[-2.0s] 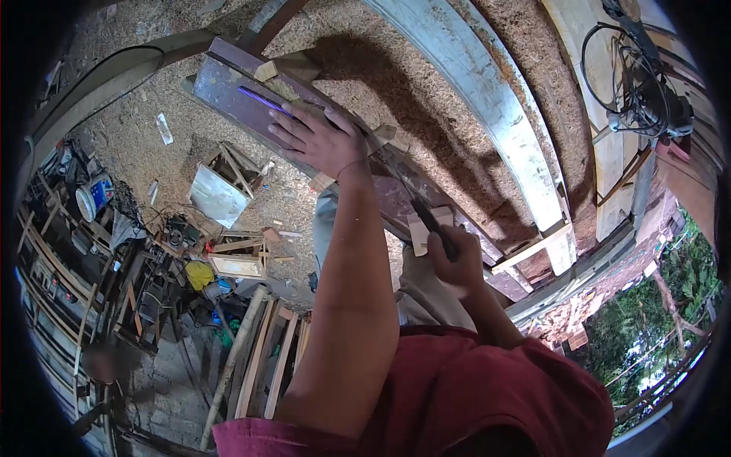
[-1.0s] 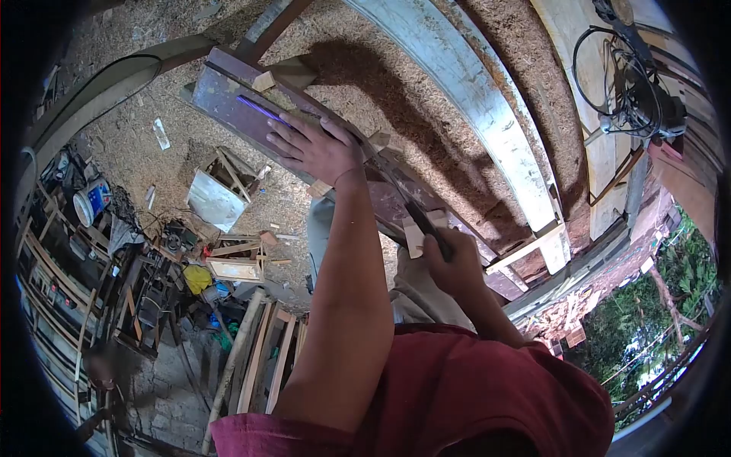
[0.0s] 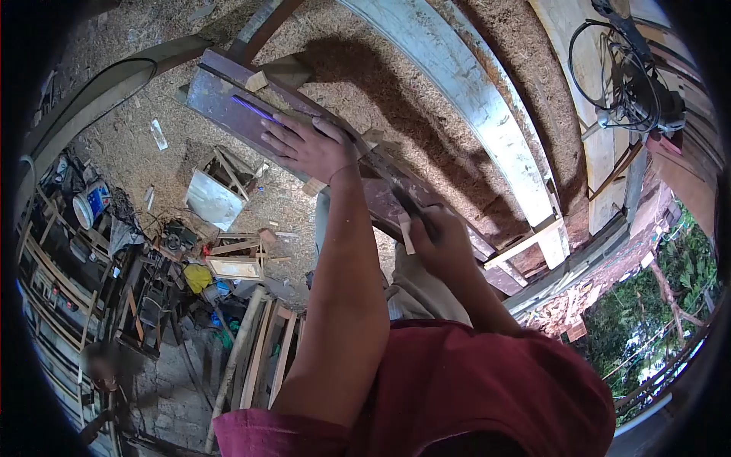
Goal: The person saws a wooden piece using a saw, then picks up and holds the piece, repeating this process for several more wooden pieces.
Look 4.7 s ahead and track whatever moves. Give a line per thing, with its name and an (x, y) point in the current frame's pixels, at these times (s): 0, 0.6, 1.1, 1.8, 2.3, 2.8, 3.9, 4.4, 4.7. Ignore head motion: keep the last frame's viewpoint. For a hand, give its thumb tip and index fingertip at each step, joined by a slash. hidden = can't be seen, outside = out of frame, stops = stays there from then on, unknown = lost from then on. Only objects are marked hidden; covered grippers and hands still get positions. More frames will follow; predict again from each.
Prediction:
hand saw with dark handle: (391, 183) (401, 198) (378, 170) (401, 196) (374, 160) (392, 189) (398, 193) (377, 165) (375, 161)
right hand: (406, 219)/(414, 222) (419, 238)/(428, 249) (402, 213)/(410, 220) (415, 234)/(425, 241) (398, 206)/(404, 211) (415, 228)/(418, 237) (417, 231)/(425, 240) (400, 212)/(412, 222) (401, 184)/(410, 192)

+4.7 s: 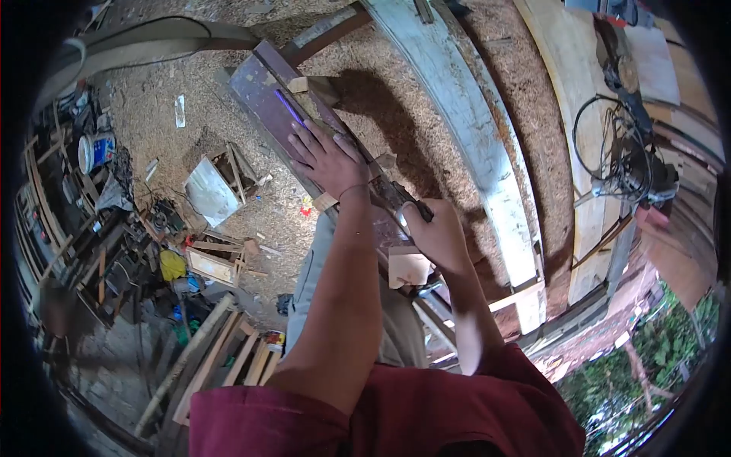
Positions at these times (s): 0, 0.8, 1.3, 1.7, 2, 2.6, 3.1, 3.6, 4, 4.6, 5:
hand saw with dark handle: (386, 183) (394, 212) (414, 325) outside outside outside outside outside outside outside outside
light wooden slat with pointed end: (355, 182) (365, 197) (374, 279) (315, 380) (287, 403) (249, 377) (241, 440) outside outside outside outside
left hand: (337, 136)/(305, 120) (338, 164)/(313, 146) (377, 285)/(373, 267) (329, 380)/(324, 381) (298, 404)/(294, 406) (251, 381)/(250, 374) (236, 442)/(234, 438) outside outside outside outside
right hand: (405, 208)/(411, 219) (411, 249)/(414, 253) (428, 347)/(431, 344) outside outside outside outside outside outside outside outside

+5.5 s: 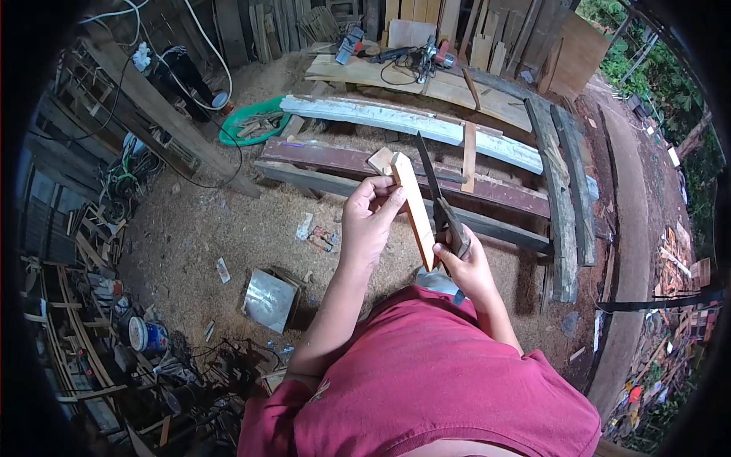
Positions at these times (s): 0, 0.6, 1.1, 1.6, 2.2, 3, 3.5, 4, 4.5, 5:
hand saw with dark handle: (439, 198) (489, 168) (519, 178) (527, 199) (485, 212) (499, 218) (548, 216) (575, 204) (556, 183) (543, 173)
light wooden slat with pointed end: (415, 210) (418, 192) (443, 188) (411, 215) (404, 246) (458, 249) (499, 213) (526, 194) (500, 176) (492, 179)
left hand: (403, 191)/(399, 180) (413, 161)/(419, 149) (440, 158)/(454, 162) (424, 187)/(423, 203) (416, 230)/(418, 228) (454, 262)/(447, 242) (494, 232)/(490, 216) (528, 204)/(522, 198) (501, 182)/(497, 174) (495, 186)/(488, 175)
right hand: (434, 247)/(443, 239) (476, 201)/(482, 193) (505, 203)/(509, 196) (515, 224)/(516, 223) (478, 245)/(481, 240) (488, 248)/(500, 246) (549, 226)/(544, 224) (579, 214)/(577, 217) (562, 191)/(563, 197) (550, 178)/(552, 182)

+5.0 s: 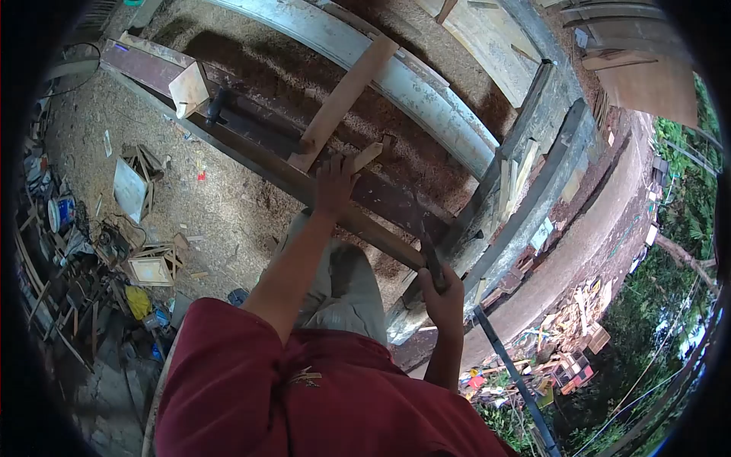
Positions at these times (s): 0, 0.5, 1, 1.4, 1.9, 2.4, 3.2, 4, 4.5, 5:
hand saw with dark handle: (426, 242) (432, 222) (407, 200) (424, 195) (483, 254) (402, 402) (316, 394) (409, 375) (419, 378) (457, 352)
light wooden slat with pointed end: (356, 163) (355, 164) (349, 168) (355, 165) (387, 157) (393, 293) (408, 338) (436, 310) (447, 292) (443, 288)
left hand: (357, 176)/(350, 155) (353, 160)/(340, 143) (335, 134)/(308, 126) (351, 145)/(326, 132) (381, 167)/(383, 153) (382, 294)/(398, 288) (404, 336)/(414, 338) (430, 310)/(447, 308) (439, 294)/(450, 288) (461, 281)/(467, 266)
right hand: (421, 271)/(425, 270) (429, 251)/(434, 252) (424, 224)/(424, 233) (441, 221)/(434, 233) (488, 290)/(475, 299) (396, 417)/(382, 411) (306, 403)/(295, 398) (394, 384)/(383, 379) (407, 390)/(396, 387) (450, 362)/(443, 365)

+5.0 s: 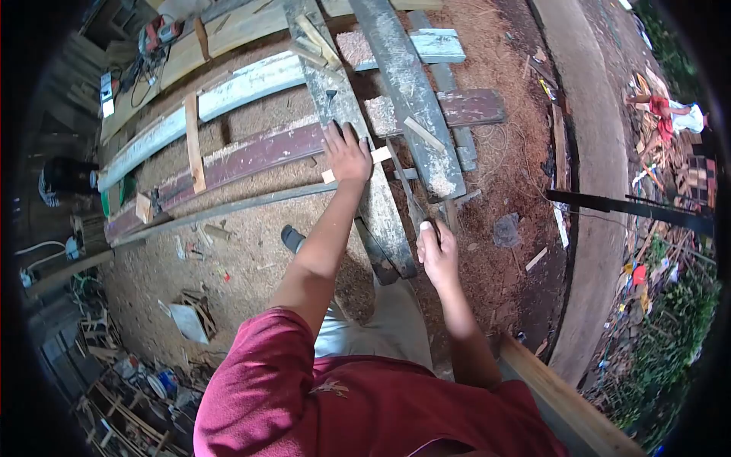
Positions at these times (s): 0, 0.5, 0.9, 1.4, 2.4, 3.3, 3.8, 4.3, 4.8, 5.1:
hand saw with dark handle: (411, 201) (412, 190) (410, 188) (409, 182) (404, 165) (407, 159) (403, 159) (399, 154) (397, 146) (391, 121)
light wooden slat with pointed end: (359, 165) (359, 164) (358, 165) (360, 164) (361, 164) (360, 162) (360, 162) (359, 159) (362, 159) (354, 133)
left hand: (364, 140)/(344, 123) (358, 129)/(330, 118) (357, 129)/(331, 118) (357, 128)/(332, 116) (359, 133)/(334, 118) (358, 128)/(333, 114) (358, 128)/(333, 113) (358, 128)/(332, 113) (357, 126)/(331, 113) (347, 102)/(318, 92)
right hand: (421, 223)/(421, 239) (425, 208)/(426, 225) (422, 213)/(424, 227) (424, 205)/(422, 221) (413, 183)/(423, 203) (415, 174)/(423, 195) (414, 176)/(419, 194) (414, 170)/(417, 188) (410, 159)/(412, 171) (403, 137)/(406, 150)

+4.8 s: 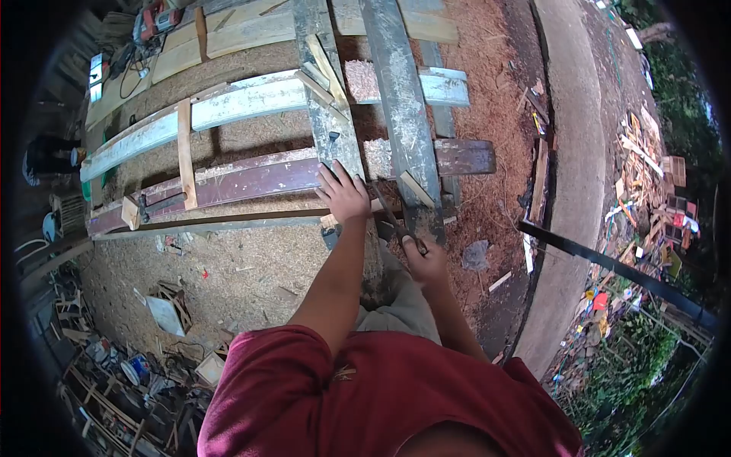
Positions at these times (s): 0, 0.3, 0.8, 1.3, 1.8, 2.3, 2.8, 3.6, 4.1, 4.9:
hand saw with dark handle: (395, 222) (394, 196) (394, 185) (396, 191) (399, 191) (400, 188) (396, 177) (388, 197) stops
light wooden slat with pointed end: (358, 211) (353, 185) (354, 172) stops
left hand: (356, 177)/(333, 162) (350, 151)/(322, 138) (344, 134)/(314, 129) (344, 132)/(315, 127) (346, 132)/(317, 129) (344, 134)/(318, 128) (346, 132)/(317, 128) (345, 132)/(318, 129) (344, 134)/(317, 131) (339, 138)/(317, 131)
right hand: (406, 239)/(405, 244) (403, 217)/(402, 225) (399, 205)/(402, 214) (402, 206)/(405, 217) (402, 206)/(406, 220) (405, 208)/(407, 218) (403, 196)/(405, 208) (395, 223)/(400, 229) (399, 208)/(402, 223) (396, 206)/(400, 219)

